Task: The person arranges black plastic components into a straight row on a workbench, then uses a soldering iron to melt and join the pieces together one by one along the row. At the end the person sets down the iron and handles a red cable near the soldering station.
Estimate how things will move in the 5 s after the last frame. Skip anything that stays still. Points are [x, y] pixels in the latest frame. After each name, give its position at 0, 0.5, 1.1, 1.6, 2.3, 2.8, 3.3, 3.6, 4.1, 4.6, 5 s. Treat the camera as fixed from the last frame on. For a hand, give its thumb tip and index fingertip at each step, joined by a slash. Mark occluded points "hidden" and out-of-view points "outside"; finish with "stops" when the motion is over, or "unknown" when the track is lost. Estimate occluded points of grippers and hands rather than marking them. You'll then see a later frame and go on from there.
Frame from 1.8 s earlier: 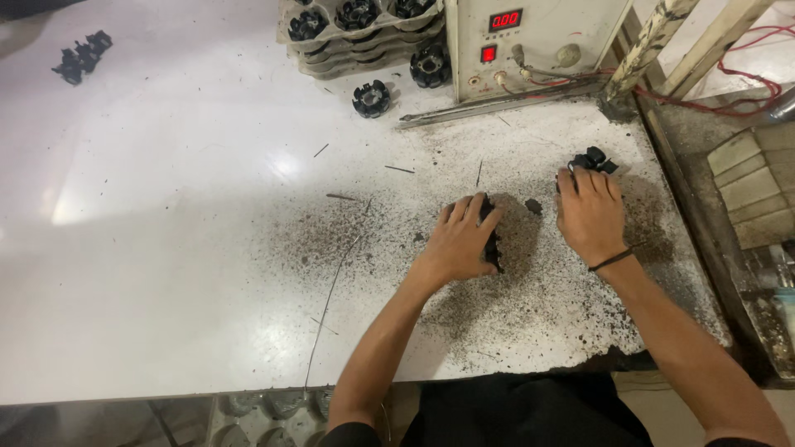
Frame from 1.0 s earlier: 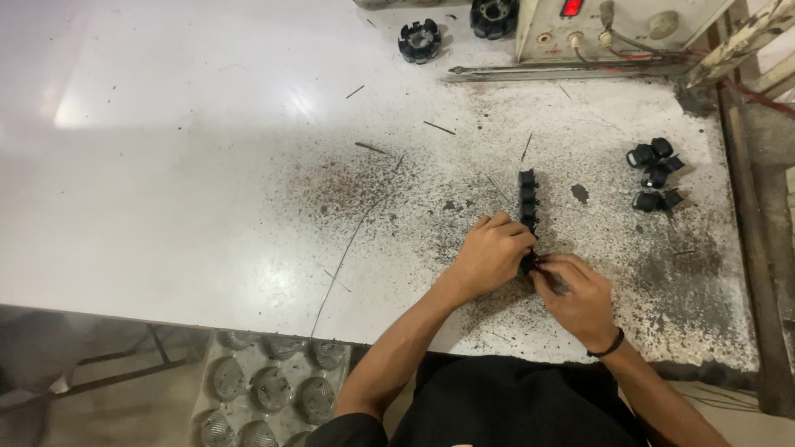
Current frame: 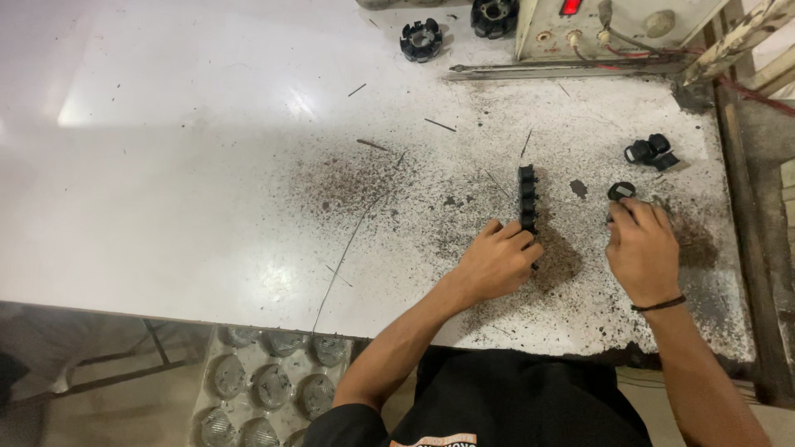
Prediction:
black plastic coil piece: [617, 216] [552, 286] [535, 257] stops
black plastic coil piece: [621, 191] [621, 191] [620, 179] [531, 285] [532, 278] stops
black plastic coil piece: [621, 158] [621, 158] [621, 158] [621, 158] [614, 200] [542, 130] [538, 145] stops
black plastic coil piece: [637, 151] [637, 151] [637, 151] [637, 151] [637, 151] [637, 151] [619, 147] [591, 151] [534, 138] [532, 131] [532, 131]
black plastic coil piece: [657, 144] [657, 144] [657, 144] [657, 144] [657, 144] [657, 144] [657, 144] [657, 144] [657, 144] [551, 103] [529, 121]
left hand: [525, 264]/[528, 254] [523, 263]/[529, 255] [525, 261]/[526, 254] [522, 271]/[526, 264] [521, 292]/[528, 280] [514, 137]/[520, 129] [528, 154]/[533, 139] [523, 147]/[528, 135] [523, 138]/[531, 125] [518, 117]/[524, 107] [525, 123]/[529, 113]
right hand: [610, 227]/[608, 210] [551, 297]/[556, 289] [614, 190]/[629, 173] [543, 308]/[541, 295] [603, 231]/[594, 213] [531, 144]/[530, 133] [611, 153]/[627, 137] [580, 165]/[592, 145] [533, 138]/[536, 143] [548, 108]/[551, 103] [592, 129]/[589, 117]

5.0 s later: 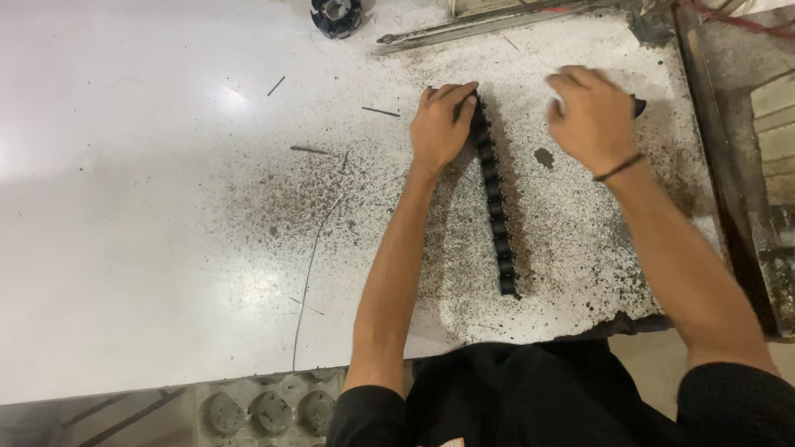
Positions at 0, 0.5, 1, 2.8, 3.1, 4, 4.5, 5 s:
black plastic coil piece: [637, 107] [559, 106] [530, 96] [460, 80] stops
long thin solder wire: [311, 261] [311, 261] [311, 261] [311, 261] [311, 261] [311, 261] [311, 261] [295, 292]
right hand: [546, 96]/[542, 82] [562, 103]/[557, 105] [530, 91]/[538, 89] [622, 267]/[630, 257] [626, 267]/[634, 257] [628, 274]/[636, 264] [731, 278]/[746, 274] unknown

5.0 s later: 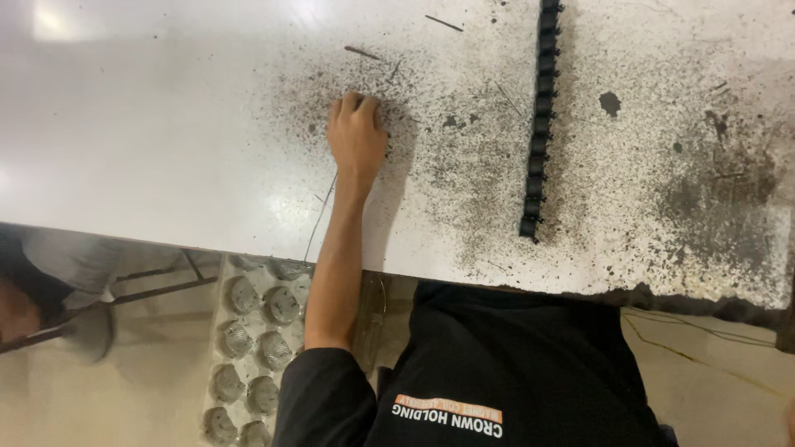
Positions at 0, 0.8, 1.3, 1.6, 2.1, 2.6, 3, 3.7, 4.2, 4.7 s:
soldering iron with teal collar: hidden [584, 222] [664, 326] [633, 359] [632, 361] [636, 357] [632, 360] [638, 357] [637, 361] [639, 340]
long thin solder wire: [328, 199] [381, 232] [429, 261] [431, 274] [435, 281] [439, 282] [442, 284] hidden hidden hidden
left hand: [373, 113]/[373, 101] [588, 266]/[598, 262] [500, 248]/[520, 234] [515, 259]/[529, 243] [521, 266]/[530, 252] [517, 263]/[531, 247] [518, 268]/[530, 249] [511, 268]/[529, 248] [515, 264]/[532, 246] [508, 236]/[535, 216]

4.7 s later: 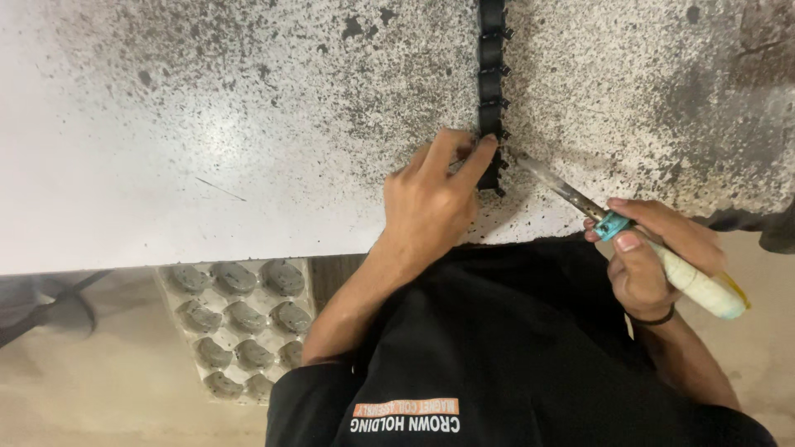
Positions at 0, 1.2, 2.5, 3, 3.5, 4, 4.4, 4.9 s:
soldering iron with teal collar: [614, 227] [623, 221] [622, 225] [639, 194] [643, 182] [647, 174] [643, 182] [645, 181]
left hand: [462, 164]/[494, 133] [483, 172]/[494, 149] [491, 160]/[502, 141] [478, 128]/[503, 101] [494, 135]/[506, 119] [492, 135]/[501, 117] [495, 135]/[503, 116] [494, 128]/[501, 118]
right hand: [629, 233]/[618, 206] [639, 228]/[623, 203] [650, 234]/[647, 202] [662, 201]/[651, 175] [666, 191]/[645, 170] [670, 177]/[648, 164] [670, 187]/[647, 165] [666, 188]/[646, 166]

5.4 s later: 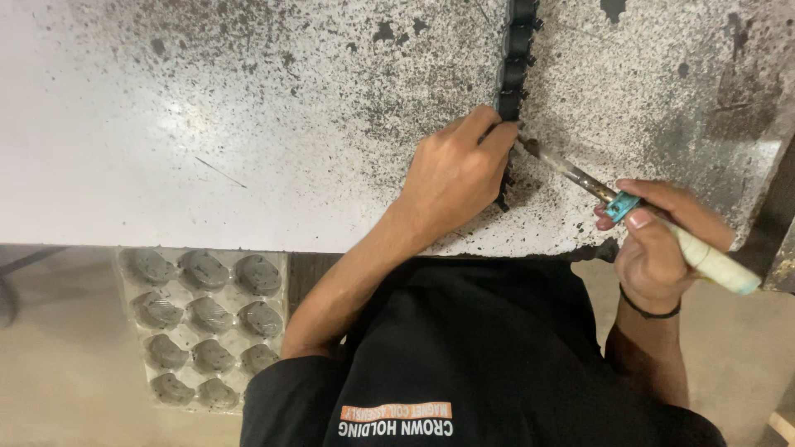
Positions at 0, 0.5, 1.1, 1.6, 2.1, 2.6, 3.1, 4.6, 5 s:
soldering iron with teal collar: [624, 207] [620, 191] [622, 186] [623, 187] [628, 185] [624, 183] [625, 156] stops
left hand: [498, 143]/[511, 128] [488, 109]/[523, 80] [500, 117]/[517, 106] [500, 122]/[511, 113] [497, 119]/[512, 108] [501, 114]/[514, 98] [498, 67]/[536, 38] [498, 83]/[511, 76] [504, 78]/[515, 71]
right hand: [650, 212]/[636, 192] [640, 202]/[629, 177] [642, 196]/[630, 174] [646, 195]/[633, 177] [653, 195]/[638, 173] [650, 191]/[638, 171] [646, 165]/[643, 140] [650, 160]/[634, 139] [650, 158]/[634, 137]

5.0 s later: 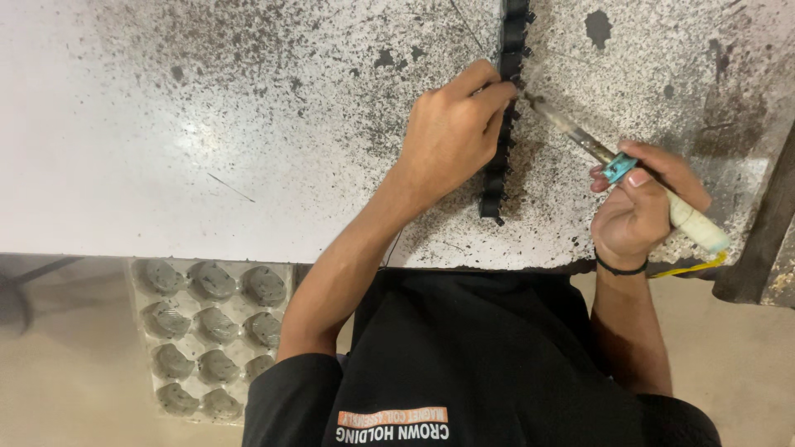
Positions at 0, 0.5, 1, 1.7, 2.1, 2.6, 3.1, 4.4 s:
soldering iron with teal collar: [621, 169] [666, 150] [618, 140] [619, 132] [621, 133] [628, 130] [645, 124] [627, 100]
long thin solder wire: [395, 245] [396, 255] [383, 244] [386, 238] [388, 235] [393, 230] stops
left hand: [500, 99]/[510, 93] [496, 106]/[519, 92] [483, 78]/[510, 56] [495, 69]/[507, 61] [500, 77]/[508, 66] [500, 69]/[512, 61] [507, 62]/[517, 52] [499, 36]/[512, 24]
right hand: [642, 175]/[626, 155] [676, 157]/[665, 137] [634, 148]/[628, 128] [640, 136]/[626, 118] [646, 137]/[635, 117] [646, 139]/[635, 116] [667, 125]/[654, 109] [646, 103]/[635, 83]

